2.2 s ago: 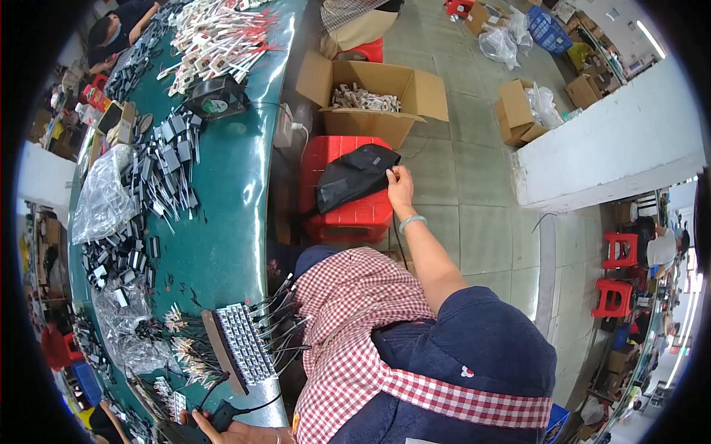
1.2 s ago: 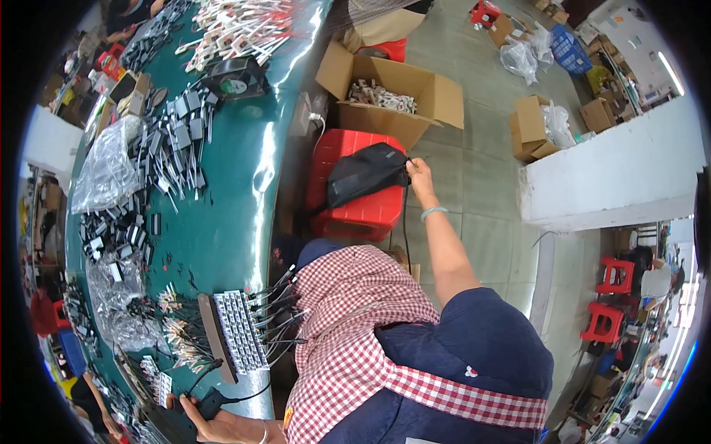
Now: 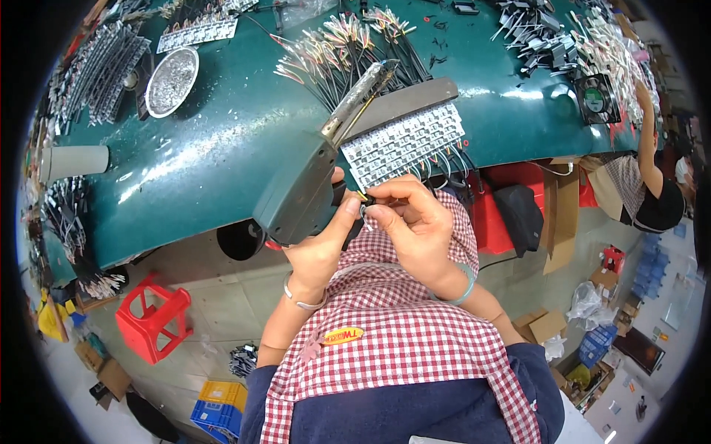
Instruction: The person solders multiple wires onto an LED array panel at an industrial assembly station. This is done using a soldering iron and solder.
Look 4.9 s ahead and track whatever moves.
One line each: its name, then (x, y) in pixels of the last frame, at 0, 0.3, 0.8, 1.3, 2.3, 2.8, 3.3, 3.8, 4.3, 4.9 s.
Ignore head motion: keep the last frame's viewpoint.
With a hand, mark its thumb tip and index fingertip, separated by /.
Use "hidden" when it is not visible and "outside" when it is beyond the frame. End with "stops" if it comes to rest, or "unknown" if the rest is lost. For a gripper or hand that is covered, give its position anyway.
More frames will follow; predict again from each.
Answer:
dark green soldering gun: (302, 186) (310, 185) (342, 195) (297, 266) (307, 277) (319, 274) (320, 275) (315, 276) (316, 283) (311, 281)
short black connector cable: (375, 202) (388, 210) (411, 208) (423, 200) (407, 206) stops
left hand: (354, 200)/(330, 170) (360, 198)/(338, 169) (380, 210)/(370, 180) (331, 262)/(323, 258) (323, 276)/(317, 261) (331, 275)/(328, 261) (328, 276)/(323, 263) (325, 278)/(322, 262) stops
right hand: (369, 211)/(370, 195) (375, 208)/(378, 193) (401, 202)/(408, 188) (409, 192)/(417, 179) (396, 199)/(400, 187) stops

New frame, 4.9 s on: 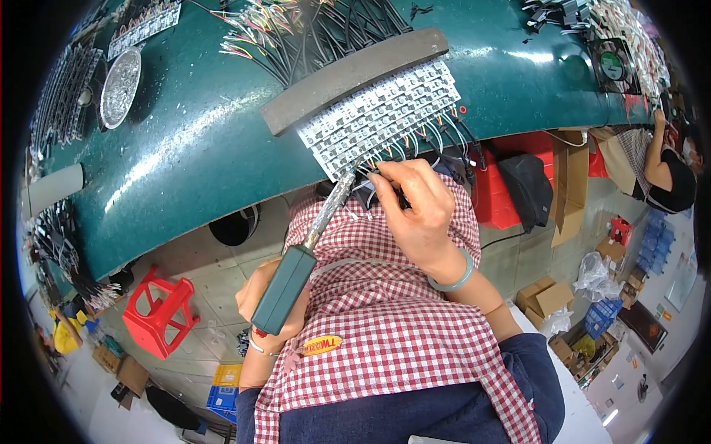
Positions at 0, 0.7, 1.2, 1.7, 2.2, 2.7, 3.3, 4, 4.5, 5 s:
dark green soldering gun: (288, 282) (287, 280) (291, 276) (242, 288) (95, 223) (136, 230) (150, 223) (245, 146) (222, 199) (265, 196)
short black connector cable: (392, 186) (389, 189) (388, 188) (384, 186) (392, 184) (417, 192) stops
short black connector cable: hidden hidden hidden hidden hidden hidden outside (360, 179) (341, 210) (388, 224)
left hand: (299, 280)/(295, 265) (301, 280)/(295, 266) (302, 278)/(296, 266) (268, 272)/(253, 265) (121, 205)/(107, 203) (166, 212)/(144, 205) (185, 207)/(162, 200) (313, 166)/(271, 127) (290, 190)/(242, 171) (318, 204)/(285, 178)
right hand: (378, 178)/(384, 167) (376, 177)/(381, 168) (375, 176)/(380, 166) (370, 176)/(378, 167) (392, 181)/(395, 171) outside outside (379, 192)/(366, 169) (392, 199)/(388, 168) (385, 207)/(366, 168)

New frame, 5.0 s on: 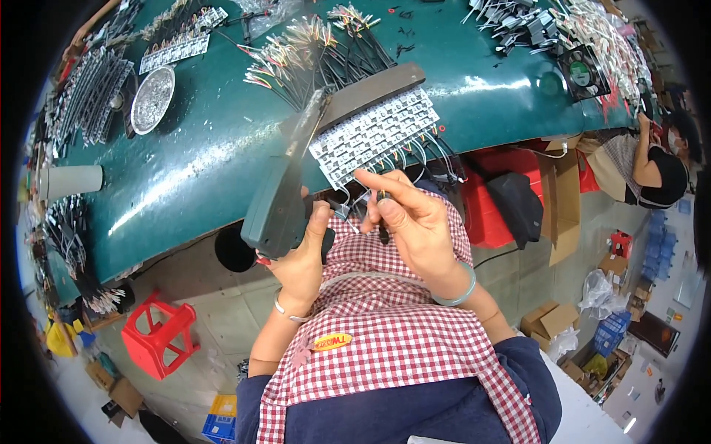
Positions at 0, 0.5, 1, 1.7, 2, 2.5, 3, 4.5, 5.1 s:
dark green soldering gun: (278, 200) (295, 191) (294, 188) (294, 196) (294, 199) (279, 275) (288, 283) (290, 283) (277, 288)
short black connector cable: (382, 220) (358, 216) (370, 219) (375, 220) (374, 220) (375, 205) stops
left hand: (323, 208)/(296, 187) (345, 215)/(317, 178) (339, 211)/(314, 176) (341, 212)/(314, 178) (342, 213)/(322, 187) (306, 273)/(293, 260) (306, 282)/(296, 269) (302, 284)/(293, 273) (295, 288)/(287, 273)
right hand: (379, 204)/(363, 174) (355, 225)/(354, 202) (358, 221)/(355, 201) (360, 218)/(364, 201) (360, 211)/(364, 196) (364, 199)/(365, 185) (364, 199)/(363, 185) (360, 202)/(363, 188) (359, 202)/(362, 188)

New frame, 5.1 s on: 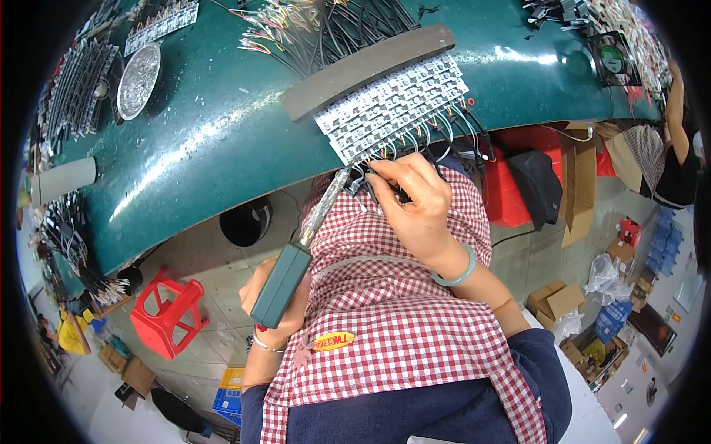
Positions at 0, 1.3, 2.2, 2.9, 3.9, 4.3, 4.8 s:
dark green soldering gun: (284, 277) (271, 273) (291, 265) (109, 173) hidden hidden hidden
short black connector cable: (389, 185) (384, 189) (383, 188) (396, 208) stops
left hand: (304, 275)/(295, 260) (295, 272)/(281, 258) (307, 267)/(298, 258) (136, 162)/(128, 163) unknown
right hand: (373, 181)/(378, 166) (370, 177)/(372, 167) (372, 175)/(372, 165) (397, 279)/(390, 265) outside (614, 403)/(650, 365) unknown

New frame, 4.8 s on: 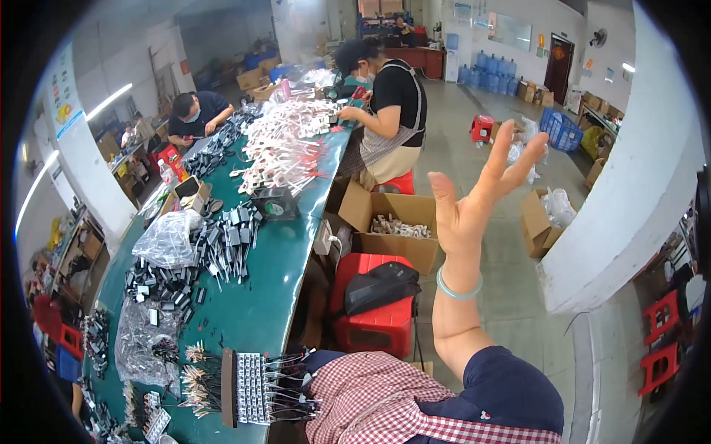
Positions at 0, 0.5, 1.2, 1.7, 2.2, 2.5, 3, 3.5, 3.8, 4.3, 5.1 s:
right hand: (435, 172)/(515, 128) (347, 343)/(353, 353) (394, 312)/(420, 306) outside outside outside (377, 442)/outside outside (260, 350)/(254, 346) (270, 356)/(256, 351) (263, 356)/(252, 352)

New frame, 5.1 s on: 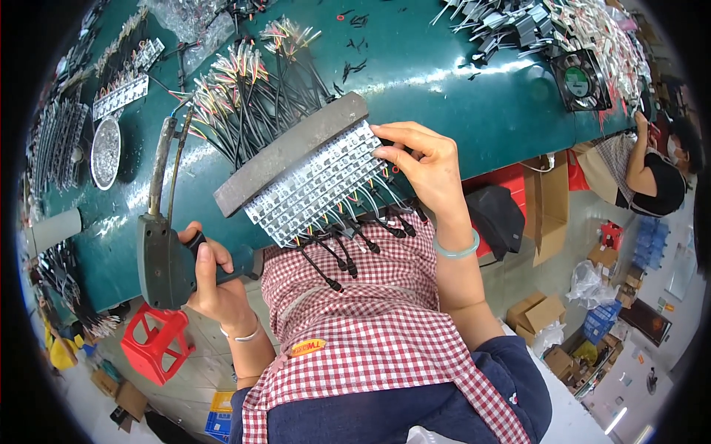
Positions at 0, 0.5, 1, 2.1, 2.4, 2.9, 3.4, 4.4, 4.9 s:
dark green soldering gun: (164, 258) (169, 251) (165, 261) (179, 221) (190, 238) (265, 266) (282, 277) (299, 275) (282, 285)
thin grey-white wire: hidden hidden hidden (417, 17) (396, 65) (420, 175) (413, 182) stops
left hand: (200, 247)/(184, 227) (208, 241)/(188, 219) (202, 249)/(175, 228) (228, 227)/(203, 195) (241, 248)/(218, 213) (297, 278)/(278, 243) (302, 275)/(292, 256) (311, 271)/(302, 252) (300, 280)/(292, 262)
right hand: (381, 152)/(376, 129) (377, 145)/(372, 122) outside (432, 18)/(430, 16) (411, 80)/(397, 61) (402, 167)/(406, 168) (391, 174)/(399, 174) stops

